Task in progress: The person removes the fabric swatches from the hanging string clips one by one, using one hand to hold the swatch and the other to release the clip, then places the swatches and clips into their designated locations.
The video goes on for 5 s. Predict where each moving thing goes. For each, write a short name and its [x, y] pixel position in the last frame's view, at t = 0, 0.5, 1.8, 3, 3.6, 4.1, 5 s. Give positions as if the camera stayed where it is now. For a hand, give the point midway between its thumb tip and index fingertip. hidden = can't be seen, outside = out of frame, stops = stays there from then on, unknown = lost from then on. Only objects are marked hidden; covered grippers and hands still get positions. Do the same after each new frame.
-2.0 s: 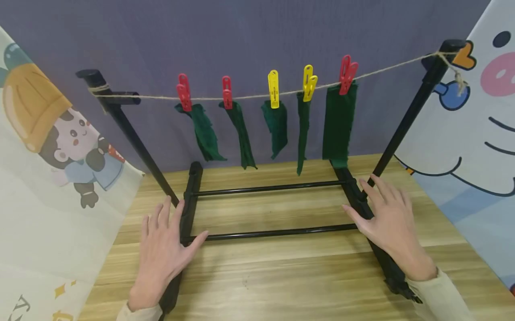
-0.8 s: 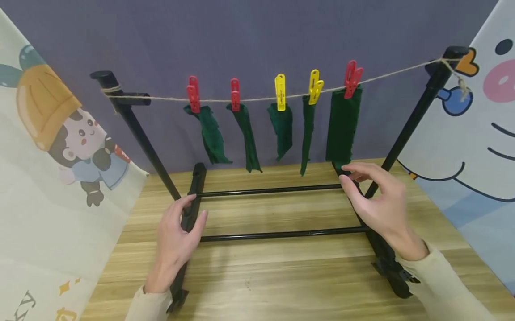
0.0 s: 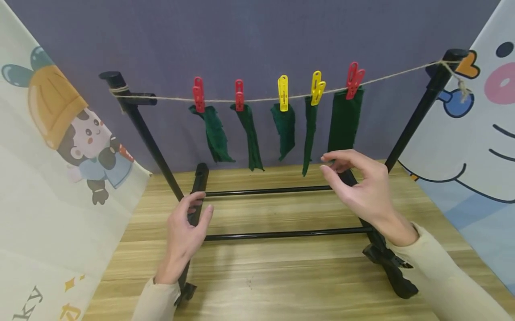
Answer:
left hand: [208, 201] [207, 194] [207, 169] [207, 139] [207, 125] [209, 120] [210, 122]
right hand: [327, 165] [314, 160] [280, 133] [237, 103] [211, 88] [193, 85] [195, 99]

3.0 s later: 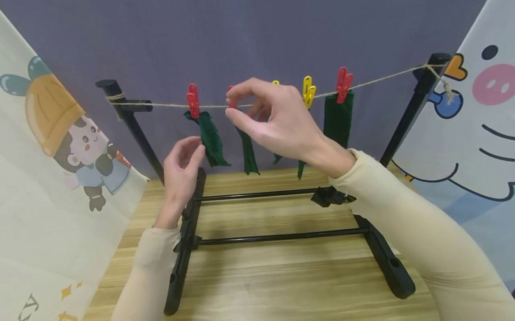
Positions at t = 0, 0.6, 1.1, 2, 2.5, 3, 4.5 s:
red clothespin: [193, 101] [193, 101] [193, 101] [195, 103] [196, 99] [197, 101] [203, 110]
left hand: [202, 143] [202, 130] [204, 124] [205, 127] [204, 125] [203, 123] [199, 135]
right hand: [229, 108] [204, 94] [187, 91] [189, 105] [191, 100] [193, 96] [207, 107]

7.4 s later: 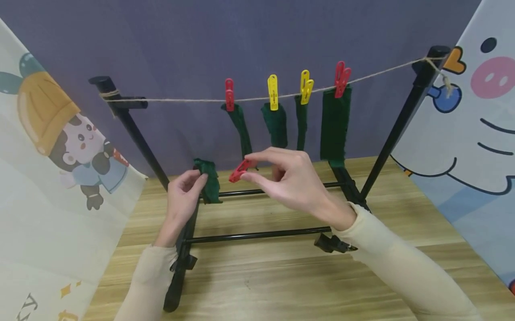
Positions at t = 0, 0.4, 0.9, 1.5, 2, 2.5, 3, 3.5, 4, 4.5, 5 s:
crumpled green fabric swatch: [211, 181] [211, 186] [211, 193] [209, 199] [207, 204] [206, 209] [208, 215] [204, 227] [204, 235] [206, 242] [207, 247]
red clothespin: [239, 171] [249, 177] [260, 184] [275, 188] [287, 191] [298, 197] [310, 202] [315, 207] [320, 212] [326, 217] [331, 227]
left hand: [207, 177] [207, 181] [205, 188] [203, 194] [202, 199] [201, 205] [203, 211] [201, 223] [202, 234] [203, 240] [204, 247]
right hand: [246, 172] [257, 179] [269, 186] [285, 192] [299, 196] [309, 202] [320, 206] [326, 211] [331, 215] [337, 221] [342, 228]

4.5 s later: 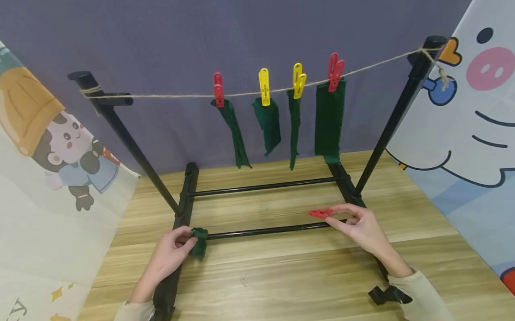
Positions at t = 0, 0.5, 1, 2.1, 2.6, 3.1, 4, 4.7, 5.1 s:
crumpled green fabric swatch: [200, 242] [201, 246] [204, 252] [206, 256] [211, 257] [207, 256] stops
red clothespin: [321, 214] [327, 223] [325, 235] [323, 243] stops
left hand: [197, 239] [198, 246] [202, 253] [207, 260] [209, 260] [211, 250] [219, 232] [225, 218] [230, 213]
right hand: [332, 217] [337, 225] [334, 238] [332, 247] [333, 243] [334, 232] [327, 213] [322, 196] [314, 186]

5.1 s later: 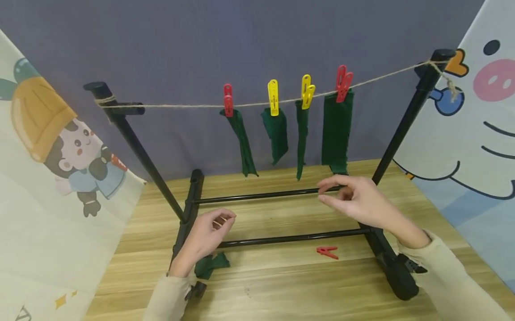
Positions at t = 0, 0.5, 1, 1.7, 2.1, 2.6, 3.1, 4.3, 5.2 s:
left hand: [235, 220] [235, 208] [236, 195] [230, 176] [234, 168] [236, 156] [240, 144] stops
right hand: [322, 194] [315, 181] [308, 170] [290, 154] [275, 140] [258, 124] [241, 109] [227, 98] [233, 103]

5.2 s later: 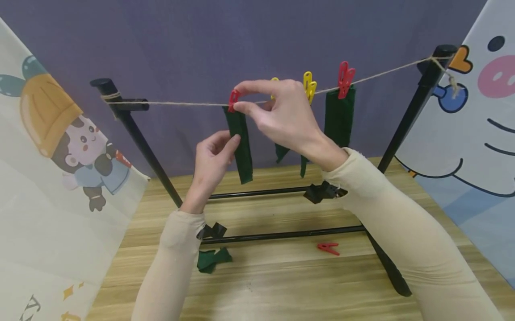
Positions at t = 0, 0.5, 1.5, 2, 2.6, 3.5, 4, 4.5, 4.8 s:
long green fabric strip: [241, 145] [238, 144] [232, 148] [231, 152] [230, 157] [228, 164] [232, 172] [239, 181] [237, 184]
red clothespin: [233, 101] [233, 99] [241, 89] [244, 92] [247, 104] [254, 124] [258, 131] [263, 136] [270, 141]
left hand: [242, 136] [239, 137] [234, 142] [232, 147] [230, 152] [228, 160] [232, 168] [240, 177] [238, 180]
right hand: [236, 100] [237, 96] [245, 83] [249, 87] [254, 103] [258, 126] [261, 129] [267, 135] [272, 141]

